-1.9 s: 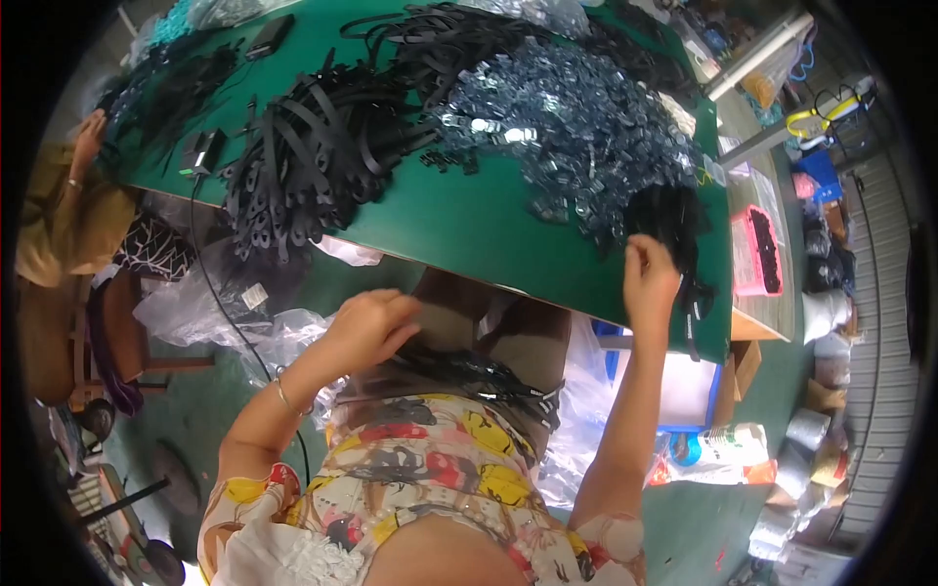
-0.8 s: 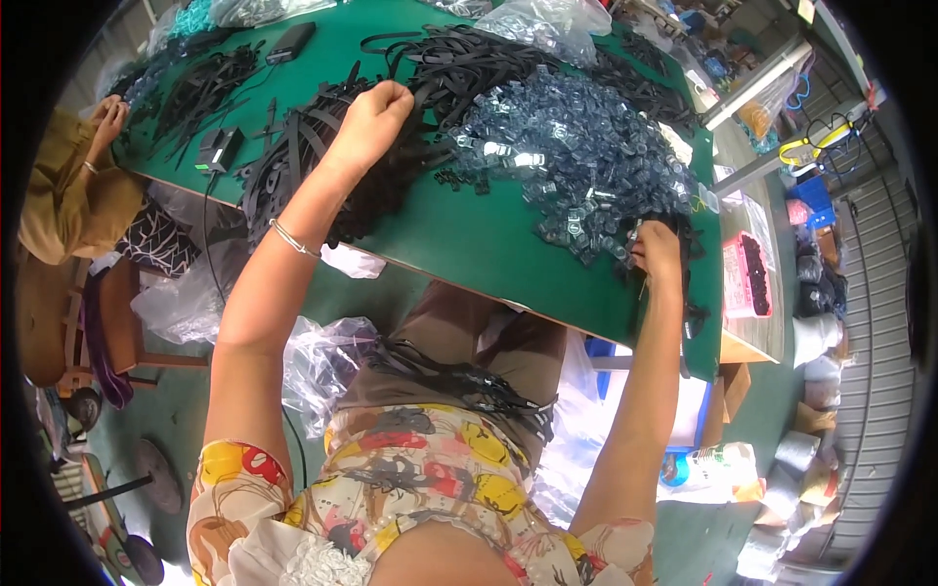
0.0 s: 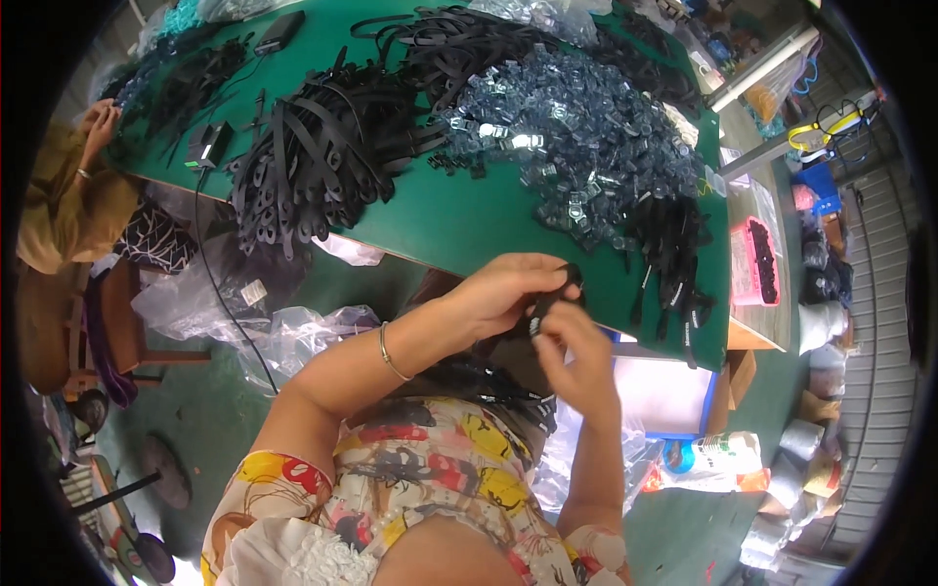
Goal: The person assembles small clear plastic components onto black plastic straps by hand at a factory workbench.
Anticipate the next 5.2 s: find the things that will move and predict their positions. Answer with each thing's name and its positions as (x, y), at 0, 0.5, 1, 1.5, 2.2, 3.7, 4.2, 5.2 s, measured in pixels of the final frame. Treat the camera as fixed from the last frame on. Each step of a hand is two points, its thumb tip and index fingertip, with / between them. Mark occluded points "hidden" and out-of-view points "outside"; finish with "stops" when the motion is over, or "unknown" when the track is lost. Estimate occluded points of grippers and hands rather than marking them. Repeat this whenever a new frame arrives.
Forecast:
long black strap: (566, 281) (589, 317) (586, 357) (613, 348) (566, 358) (536, 371) (535, 384) (539, 403)
short black strap: (536, 322) (618, 313) (613, 304) (556, 324) (522, 351) (503, 362) (494, 373) (478, 392)
clear plastic buckle: hidden hidden (550, 204) (543, 308) (505, 337) (488, 360) (488, 368) hidden
left hand: (561, 265)/(570, 272) (565, 337)/(577, 323) (545, 221)/(551, 214) (528, 295)/(526, 319) (491, 322)/(507, 345) (490, 348)/(498, 352) (488, 365)/(477, 373) (485, 404)/(473, 403)
right hand: (543, 338)/(549, 330) (611, 305)/(594, 297) (611, 317)/(597, 311) (561, 327)/(544, 327) (539, 353)/(519, 363) (491, 368)/(505, 348) (489, 382)/(501, 359) (496, 397)/(500, 412)

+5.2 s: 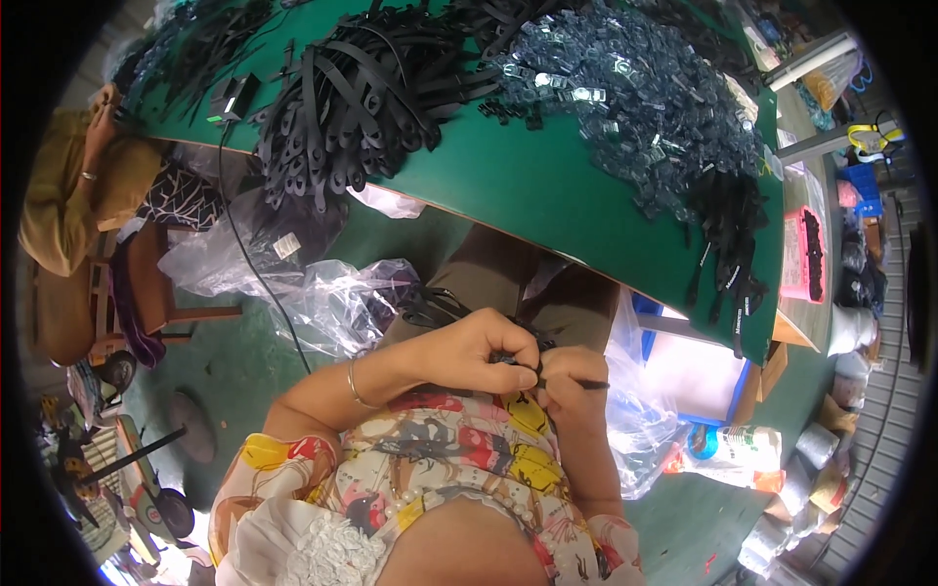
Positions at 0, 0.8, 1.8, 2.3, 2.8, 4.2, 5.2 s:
long black strap: (589, 384) (580, 369) (577, 344) (572, 333) (551, 351) (548, 328) (517, 349)
short black strap: (525, 366) (554, 351) (521, 332) (520, 347) hidden hidden hidden
clear plastic buckle: hidden hidden (549, 280) (544, 303) (545, 336) (542, 320) (536, 339)
left hand: (532, 381)/(519, 377) (544, 341)/(533, 358) (529, 278)/(543, 295) (536, 304)/(532, 328) (532, 324)/(522, 357) (533, 327)/(530, 326) (529, 326)/(516, 338)
right hand: (545, 373)/(546, 390) (532, 360)/(551, 331) (569, 319)/(576, 303) (570, 335)/(564, 330) (559, 332)/(551, 331) (554, 326)/(562, 316) (526, 350)/(537, 326)

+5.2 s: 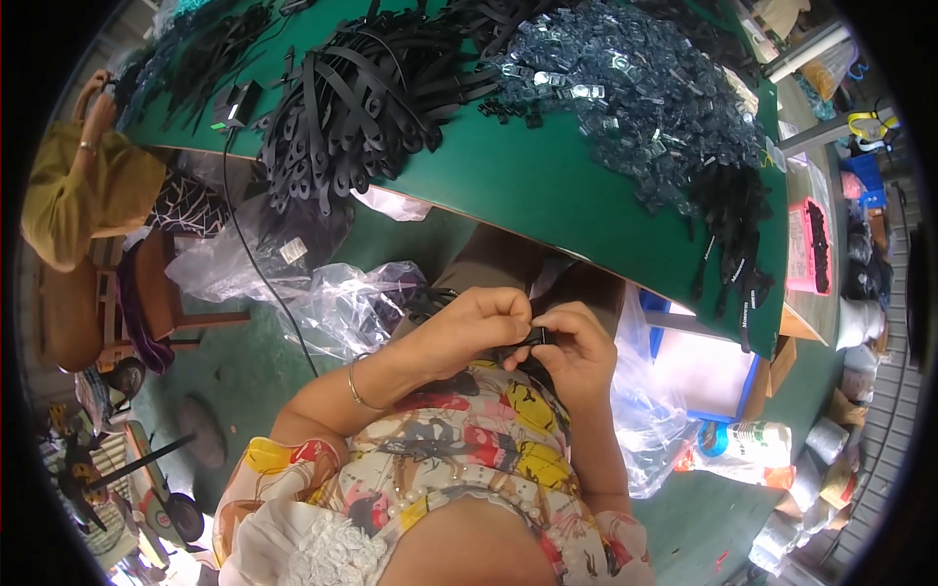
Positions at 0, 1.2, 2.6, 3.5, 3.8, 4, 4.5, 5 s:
long black strap: (520, 346) (545, 378) (602, 354) hidden hidden hidden hidden hidden
long black strap: hidden hidden hidden hidden (358, 20) (371, 23) (552, 166) (665, 328)
short black strap: hidden hidden hidden (736, 241) (754, 253) (755, 261) (730, 274) (601, 284)
left hand: (531, 323)/(519, 335) (526, 368)/(520, 385) (494, 335)/(500, 323) (420, 204)/(415, 188) (367, 58)/(363, 32) (376, 52)/(381, 42) (542, 129)/(565, 131) (603, 320)/(617, 314)
right hand: (530, 347)/(540, 322) (573, 373)/(562, 399) (589, 362)/(598, 338) (738, 228)/(745, 219) (779, 227)/(780, 214) (784, 227)/(784, 213) (726, 283)/(750, 249) (631, 299)/(590, 287)

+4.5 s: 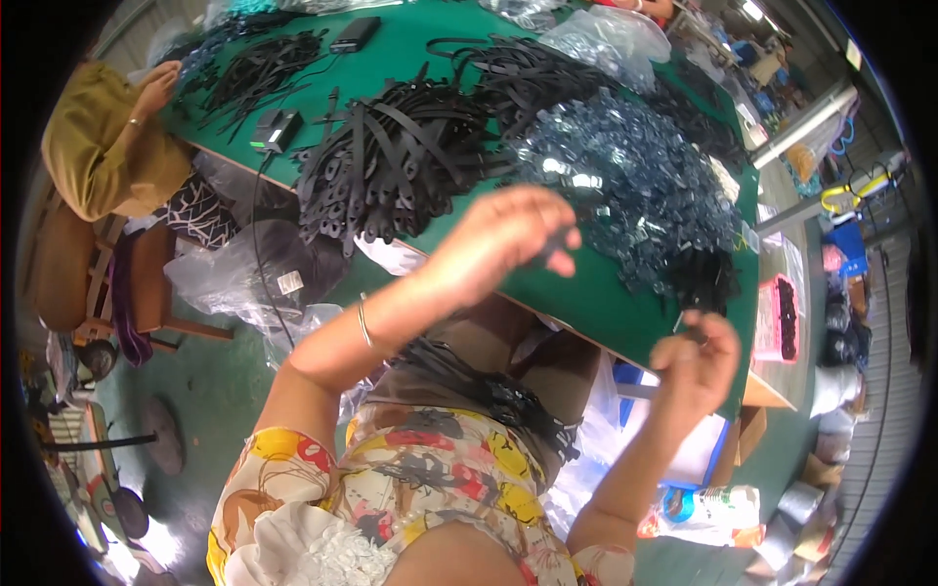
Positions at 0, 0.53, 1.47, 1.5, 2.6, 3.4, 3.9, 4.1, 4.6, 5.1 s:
long black strap: (554, 246) (633, 385) (634, 396) (632, 395) (577, 408) (579, 398) (569, 408) (561, 407) (573, 411) (593, 414)
short black strap: (689, 337) (581, 347) (615, 366) (613, 365) (564, 384) (541, 386) (543, 385) (540, 383) (515, 391) (533, 419)
clear plastic buckle: hidden hidden (607, 288) (599, 300) (555, 370) (536, 381) hidden hidden hidden hidden
left hand: (551, 217)/(567, 219) (581, 377)/(592, 373) (607, 294)/(607, 283) (604, 307)/(603, 298) (547, 355)/(551, 371) (533, 370)/(534, 377) (531, 377)/(522, 378) (532, 375)/(532, 369) (527, 406)/(519, 394) (521, 404)/(505, 425)
right hand: (685, 344)/(707, 317) (606, 360)/(571, 349) (631, 364)/(612, 344) (628, 362)/(611, 342) (546, 384)/(560, 368) (537, 392)/(539, 381) (530, 388)/(537, 374) (529, 386)/(537, 369) (537, 392)/(538, 406) (559, 416)/(554, 439)

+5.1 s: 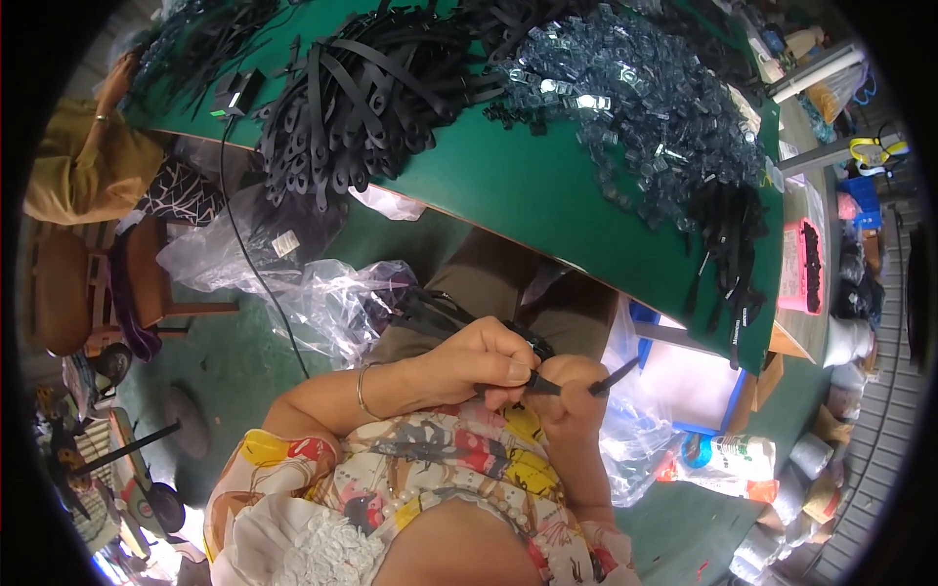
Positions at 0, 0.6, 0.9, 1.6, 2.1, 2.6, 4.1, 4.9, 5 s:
long black strap: (613, 378) (589, 387) (616, 370) (569, 347) (541, 346) (543, 343) (546, 346) (546, 337) (541, 335)
short black strap: (542, 385) (570, 358) (577, 342) (514, 318) hidden hidden hidden hidden hidden
clear plastic buckle: hidden (548, 357) (542, 332) (547, 306) (541, 327) (532, 324) (526, 319) (539, 332) (536, 329)
left hand: (527, 371)/(510, 394) (531, 353)/(534, 370) (522, 319)/(534, 331) (551, 329)/(547, 327) (526, 318)/(508, 350) (516, 311)/(503, 350) (507, 297)/(499, 352) (531, 331)/(532, 343) (535, 338)/(533, 336)
right hand: (573, 382)/(567, 406) (546, 365)/(557, 339) (555, 351)/(565, 329) (550, 349)/(553, 336) (556, 332)/(543, 326) (556, 336)/(545, 327) (541, 347)/(557, 339) (553, 343)/(560, 333) (552, 339)/(550, 334)

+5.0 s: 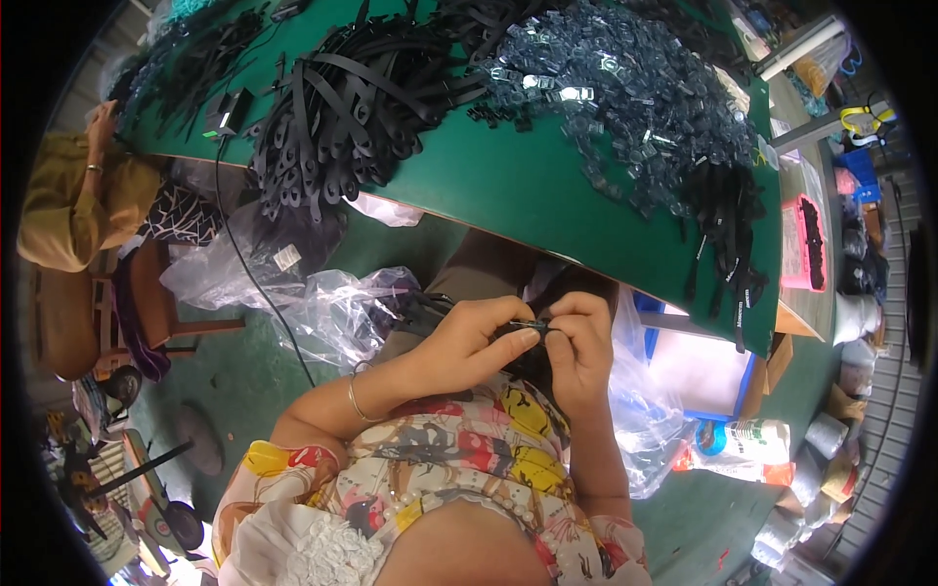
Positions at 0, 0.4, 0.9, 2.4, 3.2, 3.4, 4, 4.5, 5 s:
long black strap: (539, 331) (542, 348) (515, 361) (556, 358) (556, 371) hidden hidden hidden hidden
clear plastic buckle: (533, 325) (526, 343) (533, 348) hidden (519, 343) hidden hidden hidden hidden
long black strap: hidden hidden hidden hidden hidden hidden (336, 73) (387, 38) (604, 245)
short black strap: hidden hidden hidden hidden hidden hidden (712, 279) (716, 308) (588, 317)
left hand: (532, 334)/(531, 333) (525, 338)/(534, 331) (523, 339)/(511, 347) (531, 343)/(525, 363) (443, 344)/(451, 320) (437, 342)/(443, 318) (333, 101)/(324, 82) (380, 41)/(381, 30) (581, 245)/(585, 232)
right hand: (551, 335)/(548, 330) (550, 352)/(549, 335) (525, 360)/(537, 335) (528, 370)/(544, 338) (553, 377)/(560, 359) (646, 307)/(654, 298) (728, 252)/(727, 235) (758, 279)/(757, 256) (591, 288)/(620, 242)

